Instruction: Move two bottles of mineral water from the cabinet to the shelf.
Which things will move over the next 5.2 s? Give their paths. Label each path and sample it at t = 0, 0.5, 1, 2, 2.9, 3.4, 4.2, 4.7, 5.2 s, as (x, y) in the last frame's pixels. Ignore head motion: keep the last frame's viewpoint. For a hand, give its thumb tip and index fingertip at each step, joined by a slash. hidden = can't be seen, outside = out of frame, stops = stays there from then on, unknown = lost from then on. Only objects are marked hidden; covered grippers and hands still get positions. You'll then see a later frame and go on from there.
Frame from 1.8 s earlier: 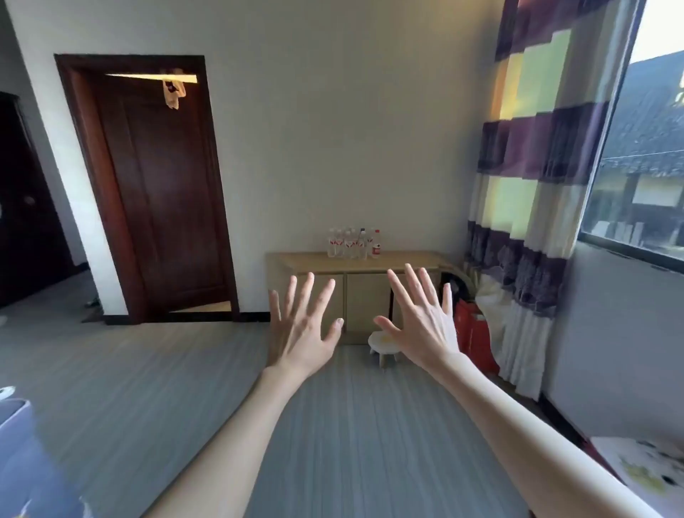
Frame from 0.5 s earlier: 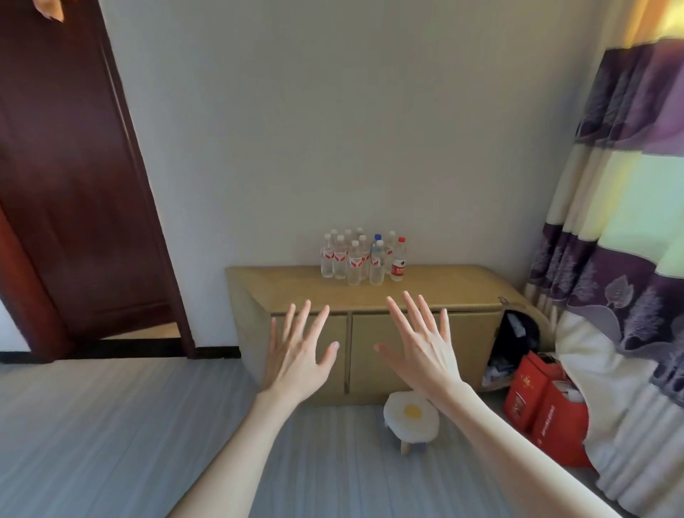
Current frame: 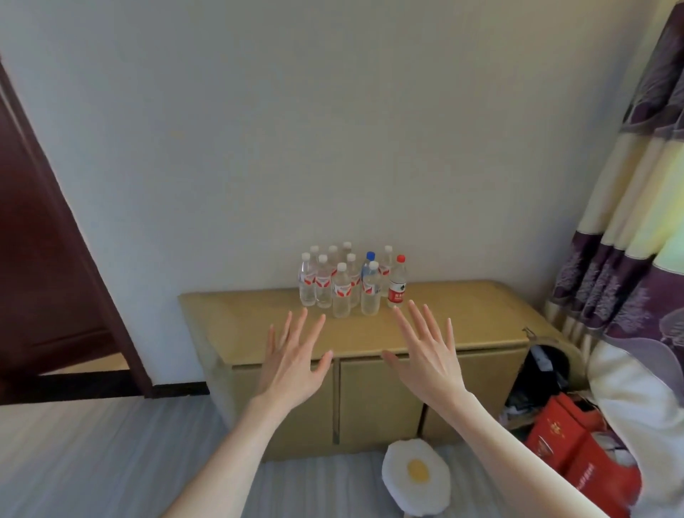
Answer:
white-capped water bottle with red label: (341, 292) (341, 292) (341, 292) (367, 283) outside hidden hidden hidden hidden
white-capped water bottle with red label: (371, 289) (371, 289) (371, 289) (397, 282) outside hidden hidden hidden hidden
left hand: (331, 351)/(321, 308) (357, 260)/(348, 244) (345, 257)/(349, 240) (378, 263)/(381, 259) outside unknown
right hand: (382, 348)/(394, 301) (385, 265)/(391, 238) (371, 255)/(374, 243) (398, 261)/(403, 257) outside unknown

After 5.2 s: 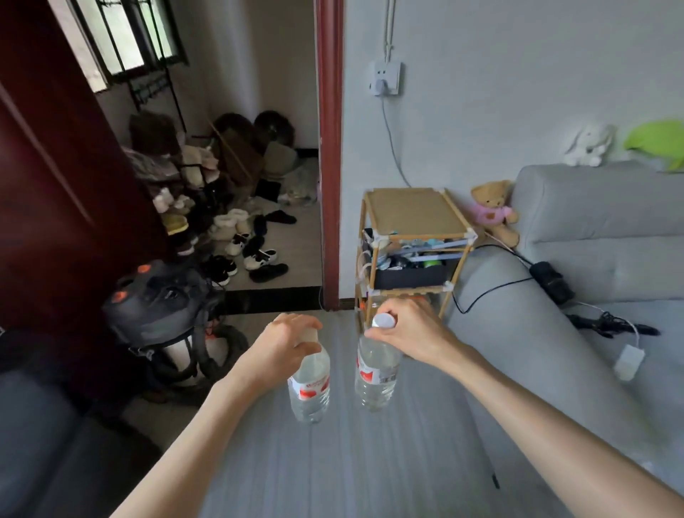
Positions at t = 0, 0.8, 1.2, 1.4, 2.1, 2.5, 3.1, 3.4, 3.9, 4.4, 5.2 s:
white-capped water bottle with red label: (309, 381) (398, 187) (407, 173) (409, 165) (405, 156) (405, 156) (403, 157) (404, 155) (396, 167) stops
white-capped water bottle with red label: (377, 366) (433, 172) (438, 158) (433, 152) (422, 149) (421, 149) (420, 151) (420, 149) (415, 162) (415, 168) (413, 171)
left hand: (317, 341)/(320, 320) (399, 169)/(402, 162) (406, 156)/(407, 151) (407, 150)/(406, 146) (397, 141)/(406, 137) (405, 142)/(405, 135) (402, 143)/(400, 138) (405, 144)/(397, 135) (399, 174)/(385, 165) (402, 182)/(394, 170) (400, 183)/(393, 172)
right hand: (363, 332)/(376, 323) (428, 164)/(432, 163) (429, 149)/(432, 149) (423, 145)/(425, 144) (422, 140)/(414, 137) (415, 142)/(412, 137) (415, 143)/(414, 140) (417, 143)/(413, 136) (413, 175)/(422, 172) (412, 183)/(414, 180) (409, 188)/(414, 181)

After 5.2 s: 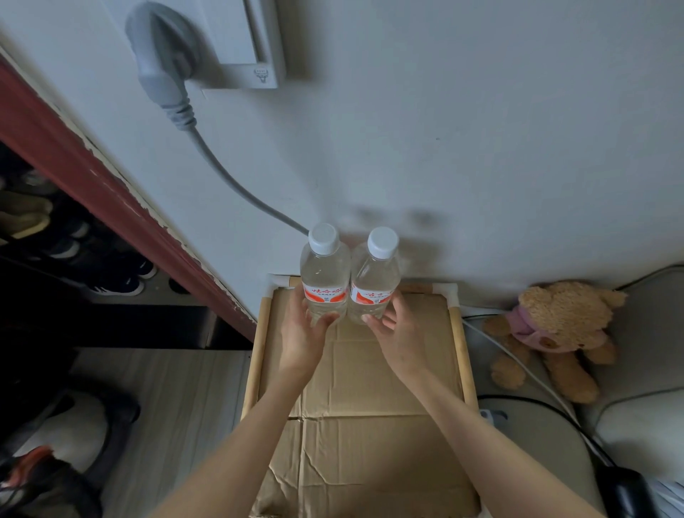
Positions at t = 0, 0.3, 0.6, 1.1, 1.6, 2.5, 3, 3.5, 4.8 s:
left hand: (334, 312)/(320, 283) (339, 316)/(317, 280) (336, 335)/(296, 296) outside/(227, 495) unknown
right hand: (361, 316)/(381, 284) (360, 317)/(381, 288) (360, 347)/(388, 308) (307, 482)/(290, 410) unknown

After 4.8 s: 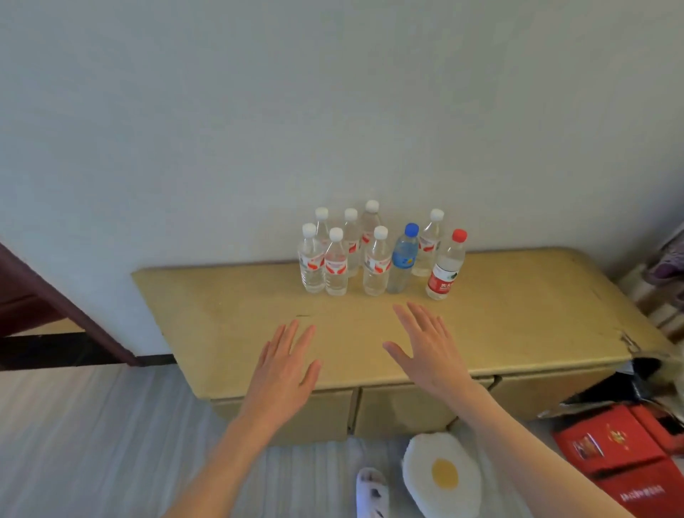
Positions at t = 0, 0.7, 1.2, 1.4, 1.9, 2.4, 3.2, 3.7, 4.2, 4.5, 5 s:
white-capped water bottle with red label: (336, 263) (339, 261) (337, 269) (341, 280) (453, 391) outside hidden hidden hidden hidden hidden
white-capped water bottle with red label: (376, 262) (374, 261) (376, 271) (386, 292) (505, 454) hidden hidden hidden hidden hidden hidden
left hand: (319, 360)/(310, 324) (337, 239)/(341, 218) (333, 250)/(341, 240) (349, 251)/(356, 241) (480, 375)/(500, 367) unknown
right hand: (385, 338)/(395, 300) (380, 237)/(374, 220) (375, 252)/(378, 242) (392, 264)/(402, 258) (531, 440)/(560, 446) unknown

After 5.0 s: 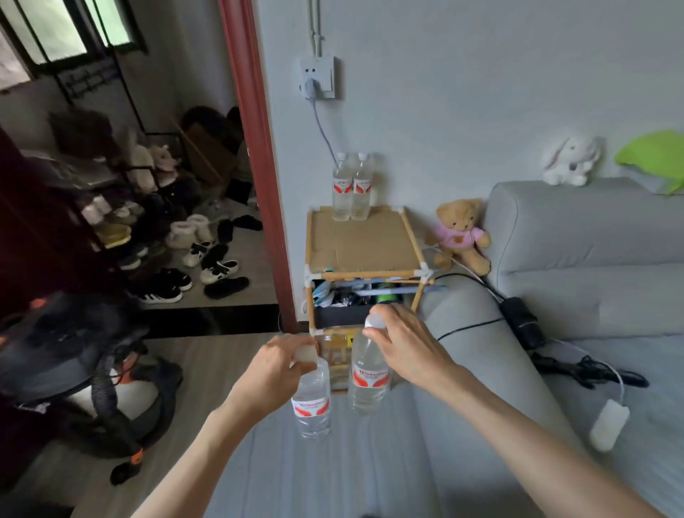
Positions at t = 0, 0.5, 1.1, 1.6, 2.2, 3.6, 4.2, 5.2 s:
white-capped water bottle with red label: (310, 397) (345, 218) (354, 178) (364, 174) (359, 175) (357, 175) (355, 179) (345, 189)
white-capped water bottle with red label: (370, 368) (380, 205) (384, 168) (391, 165) (390, 167) (385, 166) (384, 174) (383, 181)
left hand: (313, 360)/(315, 335) (346, 200)/(347, 187) (355, 168)/(356, 161) (360, 169)/(363, 157) (352, 170)/(358, 160) (350, 170)/(357, 161) (359, 189)/(341, 176) (353, 204)/(339, 193)
right hand: (365, 324)/(372, 313) (380, 183)/(383, 175) (385, 158)/(386, 156) (386, 158)/(385, 152) (387, 159)/(384, 155) (383, 159)/(383, 152) (381, 187)/(391, 179) (375, 204)/(383, 196)

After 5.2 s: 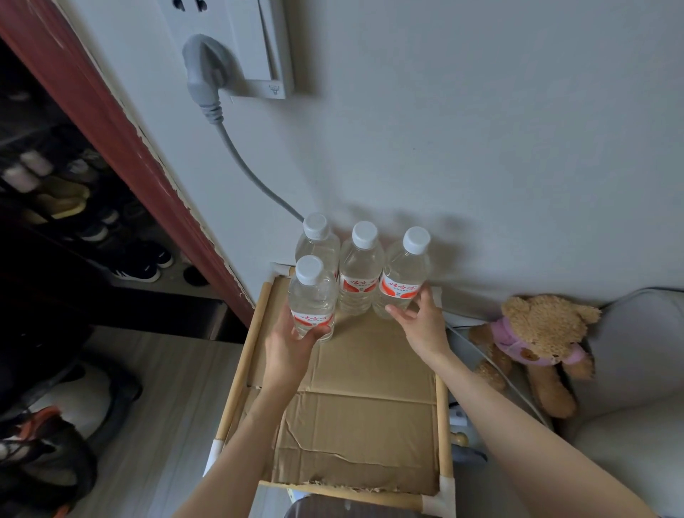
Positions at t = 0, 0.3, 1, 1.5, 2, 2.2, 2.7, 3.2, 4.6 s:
left hand: (327, 326)/(307, 292) (328, 325)/(303, 303) (320, 333)/(301, 298) (314, 354)/(290, 311) outside/(234, 470) outside unknown
right hand: (381, 308)/(404, 282) (384, 306)/(401, 285) (386, 312)/(405, 294) (375, 347)/(401, 314) (312, 473)/(305, 406) outside/(216, 505) unknown

